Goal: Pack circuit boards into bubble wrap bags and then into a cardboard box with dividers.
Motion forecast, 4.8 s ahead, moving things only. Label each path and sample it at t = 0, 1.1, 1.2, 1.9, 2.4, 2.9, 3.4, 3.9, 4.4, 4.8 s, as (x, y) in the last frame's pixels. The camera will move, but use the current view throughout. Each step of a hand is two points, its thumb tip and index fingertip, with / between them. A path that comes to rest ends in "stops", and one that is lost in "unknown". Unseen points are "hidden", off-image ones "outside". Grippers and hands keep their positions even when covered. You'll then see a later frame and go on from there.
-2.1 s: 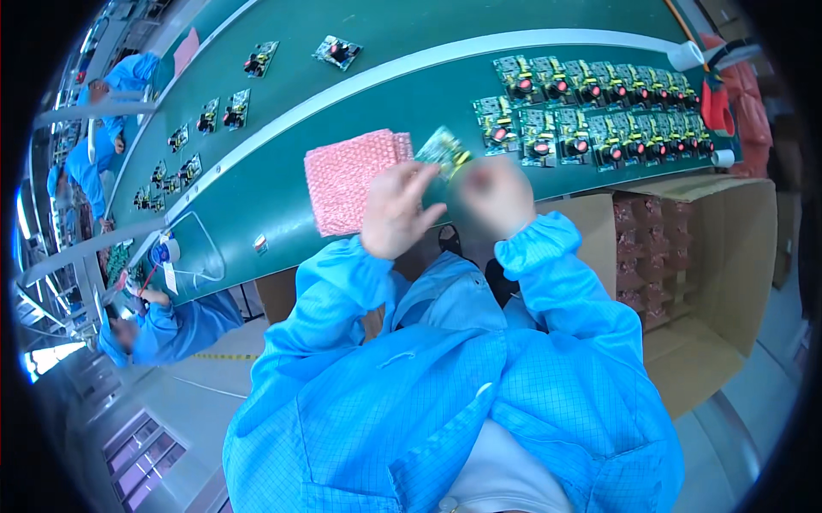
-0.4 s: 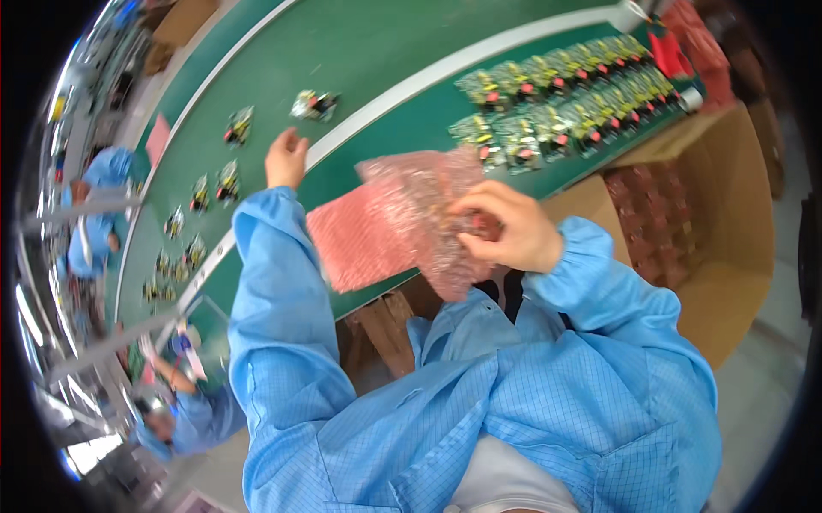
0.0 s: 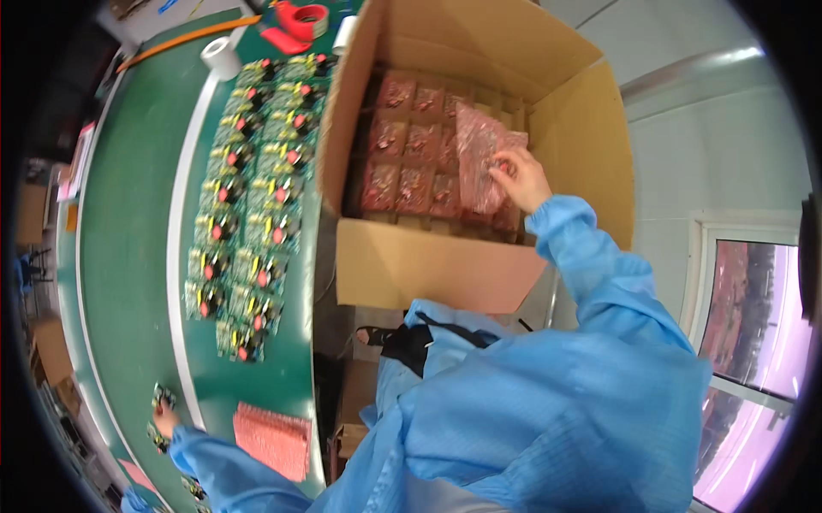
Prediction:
green circuit board: (163, 400) (302, 347) (317, 349) (248, 442) (267, 458) (270, 464) (404, 232) (500, 126) hidden hidden
pink bubble wrap bag: (272, 440) (272, 440) (272, 440) (266, 442) (261, 445) (269, 432) (377, 233) (500, 124) hidden hidden
left hand: (161, 396)/(160, 405) (321, 398)/(277, 387) (345, 383)/(295, 374) (267, 428)/(263, 428) (275, 439)/(270, 438) (257, 448)/(249, 442) (262, 463)/(251, 470) (298, 483)/(287, 494) (412, 460)/(414, 465) (416, 426)/(414, 433)
right hand: (494, 170)/(497, 158) (400, 257)/(389, 250) (362, 351)/(344, 335) (274, 408)/(254, 400) (294, 424)/(278, 422) (276, 435)/(270, 439) (422, 246)/(409, 230) (491, 131)/(492, 128) (499, 137)/(493, 125) (466, 306)/(459, 306)

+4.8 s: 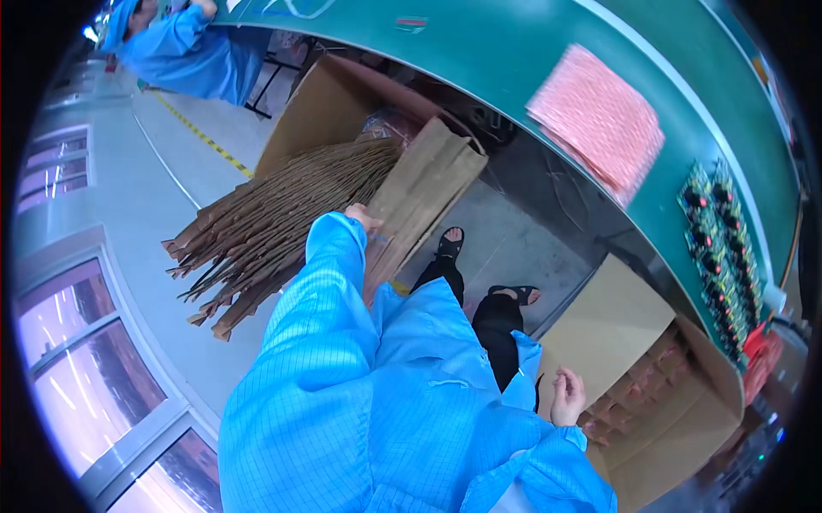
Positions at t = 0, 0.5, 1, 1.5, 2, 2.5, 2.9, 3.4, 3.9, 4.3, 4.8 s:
flat cardboard sheet: (401, 186) (343, 168) (280, 85) hidden (656, 443) (665, 392) (658, 376) stops
cardboard divider grid: hidden hidden hidden hidden hidden hidden (301, 236) (283, 247) (102, 281) (414, 282) (658, 451)
left hand: (379, 221)/(365, 211) (339, 248)/(334, 241) (32, 246)/(36, 200) (661, 358)/(653, 348) (626, 350)/(619, 349) (412, 249)/(409, 251) (300, 293)/(303, 309) (280, 228)/(284, 253) (114, 281)/(108, 257) unknown
right hand: (563, 377)/(562, 368) (514, 294)/(510, 282) (426, 249)/(424, 205) outside (600, 475)/(598, 472) (609, 371)/(623, 375) (651, 355)/(656, 355) (627, 299)/(628, 291) (601, 312)/(615, 261) (365, 289)/(702, 53) (652, 422)/(658, 395)

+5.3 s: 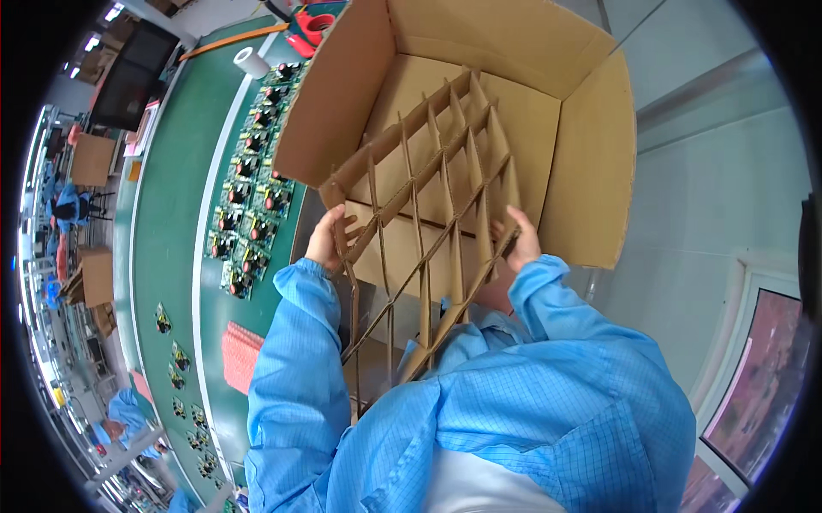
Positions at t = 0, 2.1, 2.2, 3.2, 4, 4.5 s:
cardboard divider grid: (424, 218) hidden hidden (453, 143) stops
green circuit board: (163, 318) (163, 318) (163, 318) (210, 338) (227, 362) (241, 275)
pink bubble wrap bag: (242, 357) (242, 357) (242, 357) (215, 359) (228, 359) (239, 268)
left hand: (338, 206)/(350, 210) (284, 350)/(259, 342) (284, 351)/(259, 342) (223, 354)/(218, 349) (222, 375)/(219, 368) (235, 365)/(219, 361)
right hand: (509, 207)/(499, 210) (168, 307)/(166, 303) (168, 311)/(165, 306) (223, 323)/(196, 325) (234, 352)/(230, 357) (255, 289)/(244, 271)

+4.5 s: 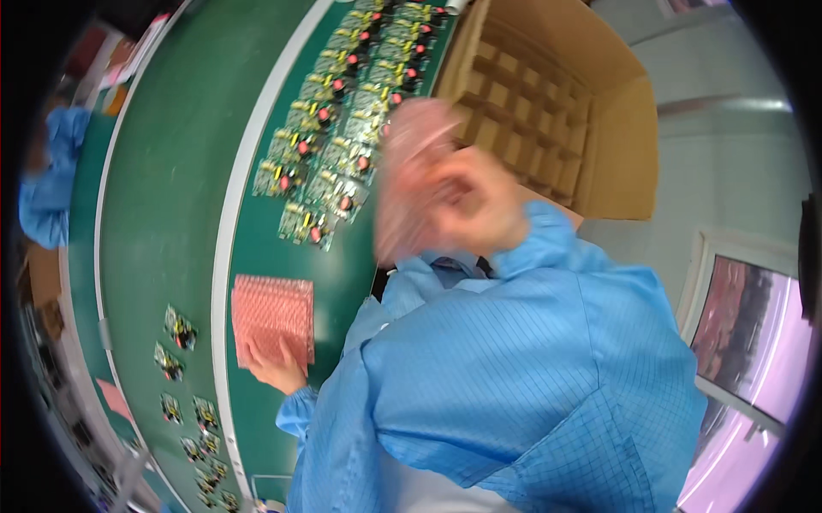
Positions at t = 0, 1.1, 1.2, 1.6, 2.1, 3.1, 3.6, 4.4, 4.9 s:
green circuit board: (426, 186) (467, 124) stops
pink bubble wrap bag: (417, 180) (468, 124) stops
green circuit board: (306, 226) (306, 226) (304, 226) (283, 293) (281, 300) (264, 301) (496, 152) (615, 90) hidden
pink bubble wrap bag: (274, 321) (286, 314) (288, 311) (272, 317) (269, 305) (271, 306) (495, 152) (494, 138) (494, 138)
left hand: (275, 338)/(251, 338) (309, 308)/(298, 306) (308, 307)/(301, 308) (289, 311)/(284, 312) (299, 305)/(292, 305) (264, 338)/(251, 338) unknown
right hand: (438, 207)/(435, 182) (346, 233)/(336, 219) (323, 244)/(313, 231) (309, 275)/(272, 269) (312, 293)/(263, 283) (290, 319)/(274, 316) (501, 149)/(502, 139) (698, 73)/outside outside

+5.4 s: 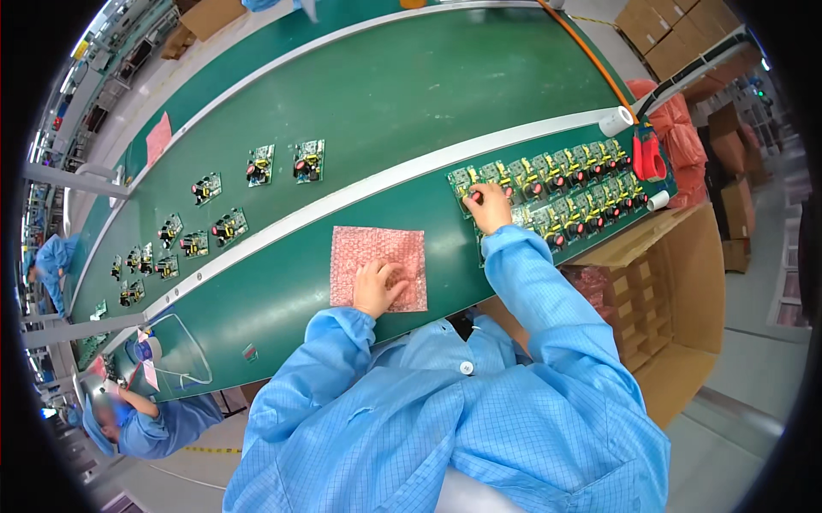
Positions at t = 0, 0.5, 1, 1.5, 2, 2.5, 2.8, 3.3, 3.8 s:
green circuit board: (466, 190) (416, 263) (385, 252) (359, 250) (621, 311) (581, 326) hidden hidden hidden
pink bubble wrap bag: (378, 265) (371, 258) (371, 252) (367, 252) (633, 304) (582, 325) (603, 311) stops
green circuit board: (308, 160) (308, 160) (308, 160) (303, 159) (291, 153) (448, 210) (498, 278) (487, 240) (487, 240)
green circuit board: (487, 239) (487, 239) (487, 239) (487, 239) (487, 239) (487, 239) (487, 239) (499, 222) (440, 241)
left hand: (402, 280)/(398, 271) (386, 270)/(387, 265) (391, 275)/(396, 267) (293, 169)/(292, 159) (298, 163)/(290, 153) (444, 250)/(446, 225) (504, 295)/(508, 261) (425, 278)/(418, 252) (391, 265)/(390, 262)
right hand: (464, 200)/(471, 186) (436, 274)/(429, 221) (441, 266)/(430, 237) (368, 267)/(362, 261) (609, 322)/(622, 315) (571, 323)/(574, 317) (569, 307)/(568, 293) (513, 252)/(513, 232) (455, 266)/(442, 235)

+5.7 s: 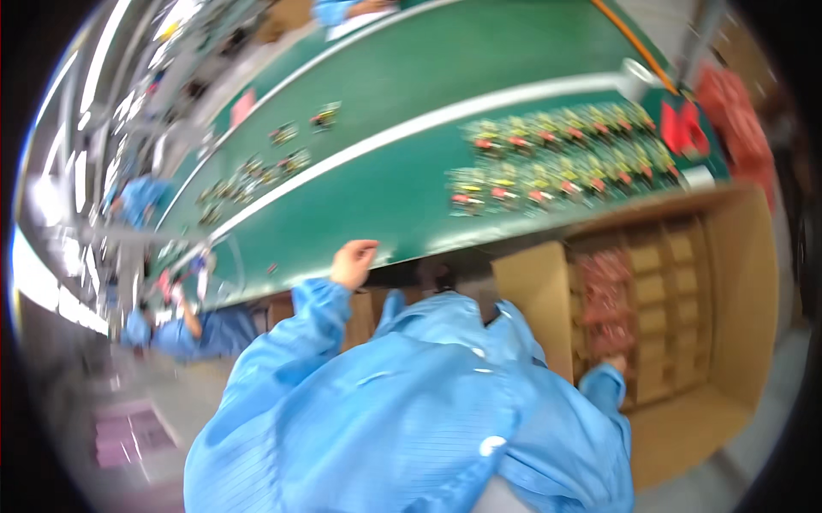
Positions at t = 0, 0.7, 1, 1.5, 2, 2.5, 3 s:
green circuit board: (611, 340) hidden hidden hidden hidden (607, 357) (607, 357)
pink bubble wrap bag: (611, 340) hidden hidden hidden hidden (607, 357) (607, 357)
translucent plastic strap loop: hidden (228, 274) (237, 272) (327, 264) hidden hidden hidden
left hand: (381, 245)/(383, 240) (243, 295)/(239, 300) (239, 284)/(241, 290) (385, 313)/(388, 326) (409, 327)/(411, 324) (368, 321)/(369, 320) (442, 311)/(447, 308)
right hand: (616, 360)/(621, 358) (351, 105)/(377, 82) (394, 229)/(402, 214) (523, 239)/(528, 229) (489, 282)/(504, 274) (489, 363)/(502, 357) (488, 455)/(498, 452)

